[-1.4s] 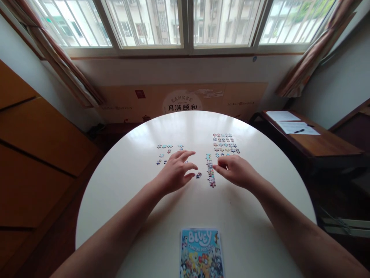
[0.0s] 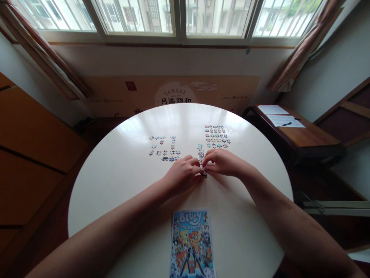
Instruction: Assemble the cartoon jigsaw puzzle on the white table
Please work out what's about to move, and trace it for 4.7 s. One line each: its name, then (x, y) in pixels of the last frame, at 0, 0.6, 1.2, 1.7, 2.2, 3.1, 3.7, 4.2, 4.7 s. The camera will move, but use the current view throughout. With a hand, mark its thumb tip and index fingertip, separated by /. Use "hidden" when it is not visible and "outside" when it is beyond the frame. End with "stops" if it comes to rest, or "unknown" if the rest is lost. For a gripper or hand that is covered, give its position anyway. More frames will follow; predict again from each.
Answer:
left hand: (202, 175)/(204, 176) (202, 175)/(201, 176) (200, 173)/(205, 176) (203, 171)/(201, 173) (181, 150)/(173, 163) (179, 147)/(172, 159) (155, 141)/(156, 154) (150, 138)/(154, 152) (159, 136)/(162, 150)
right hand: (206, 168)/(203, 170) (206, 168)/(204, 170) (207, 169)/(204, 170) (208, 168)/(206, 168) (208, 152)/(219, 157) (208, 177)/(212, 174) (203, 154)/(219, 158) (206, 149)/(220, 156) (206, 152)/(221, 157)

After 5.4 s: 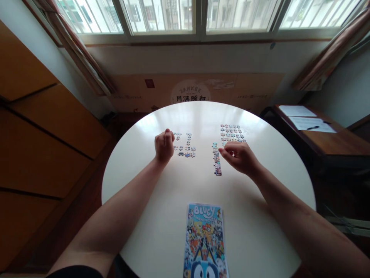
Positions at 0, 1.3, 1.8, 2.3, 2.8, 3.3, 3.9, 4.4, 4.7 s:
blue and cream puzzle piece: hidden hidden hidden hidden (174, 149) (194, 152) (201, 173) (204, 172) (211, 173)
left hand: (169, 129)/(172, 144) (185, 149)/(186, 150) (186, 149)/(186, 149) (175, 147)/(175, 146) (177, 150)/(176, 149) (195, 152)/(194, 153) (197, 169)/(200, 168) (202, 173)/(203, 173) (208, 173)/(208, 172)
right hand: (221, 150)/(232, 159) (230, 144)/(233, 154) (229, 145)/(233, 155) (229, 145)/(235, 156) (226, 145)/(232, 155) (221, 160)/(218, 162) (221, 169)/(218, 172) (221, 171)/(218, 176) (221, 171)/(218, 175)

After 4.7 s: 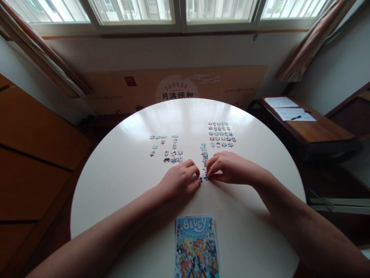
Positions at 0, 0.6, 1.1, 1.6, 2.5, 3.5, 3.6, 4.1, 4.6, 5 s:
dark navy puzzle piece: (166, 161) (166, 161) (166, 161) (166, 161) (166, 161) (171, 162) (177, 167) (185, 179) (191, 179) (198, 178)
left hand: (197, 180)/(198, 179) (201, 178)/(201, 176) (202, 178)/(202, 175) (198, 181)/(205, 181) (163, 161)/(166, 162) (173, 165)/(179, 164) (180, 168)/(181, 168) (182, 175)/(184, 172) (187, 180)/(190, 180) (194, 179)/(197, 179)

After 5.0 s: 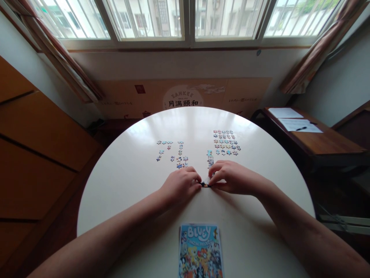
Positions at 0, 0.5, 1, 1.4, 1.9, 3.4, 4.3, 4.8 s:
navy and tan puzzle piece: (179, 159) (179, 159) (179, 159) (179, 159) (179, 158) (195, 183) (197, 182) (199, 182)
left hand: (199, 185)/(201, 185) (200, 186)/(205, 186) (201, 185)/(204, 187) (187, 166)/(188, 167) (179, 160)/(182, 160) (193, 181)/(199, 181) (198, 180)/(198, 180) (199, 181)/(197, 181)
right hand: (213, 187)/(209, 190) (213, 188)/(208, 189) (213, 187)/(209, 190) (212, 185)/(208, 186) (212, 177)/(209, 180) (210, 179)/(206, 183) (211, 181)/(208, 185) (214, 181)/(211, 185)

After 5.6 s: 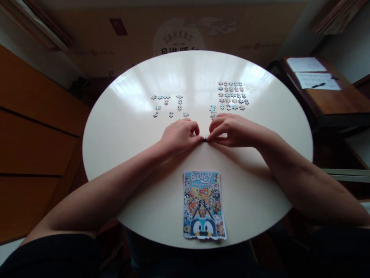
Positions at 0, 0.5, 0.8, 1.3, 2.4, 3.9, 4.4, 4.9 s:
blue edge puzzle piece: (156, 115) (156, 115) (156, 115) (156, 115) (156, 115) (150, 123) (150, 124) (165, 131)
left hand: (202, 137)/(197, 137) (177, 108)/(170, 119) (137, 85)/(134, 103) (131, 98)/(133, 104) (130, 104)/(136, 105) (144, 125)/(149, 126) (144, 126)/(149, 124) (158, 129)/(161, 127)
right hand: (211, 140)/(209, 144) (213, 126)/(208, 130) (217, 116)/(211, 119) (216, 119)/(211, 119) (216, 120)/(209, 119) (214, 121)/(209, 122) (212, 125)/(207, 126) (207, 137)/(202, 139)

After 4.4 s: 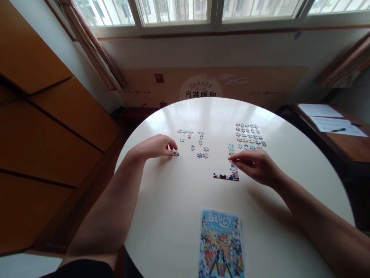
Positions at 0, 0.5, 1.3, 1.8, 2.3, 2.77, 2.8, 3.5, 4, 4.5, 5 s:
blue edge puzzle piece: (176, 154) (188, 161) (212, 175) (215, 175) (215, 175) (214, 176) stops
left hand: (171, 155)/(175, 153) (182, 158)/(185, 157) (209, 176)/(211, 175) (210, 175)/(211, 176) (213, 173)/(210, 173) (212, 173)/(208, 172) (212, 173)/(208, 172) (215, 174)/(206, 174) (174, 131)/(176, 134) (177, 134)/(180, 132) (177, 135)/(180, 134)
right hand: (234, 163)/(229, 163) (230, 174)/(224, 175) (225, 178)/(221, 180) (223, 179)/(219, 181) (223, 179)/(219, 181) (222, 180)/(216, 181) (222, 180)/(217, 180) (223, 178)/(219, 180) (231, 164)/(225, 165) (235, 161)/(230, 162) (235, 161)/(230, 163)

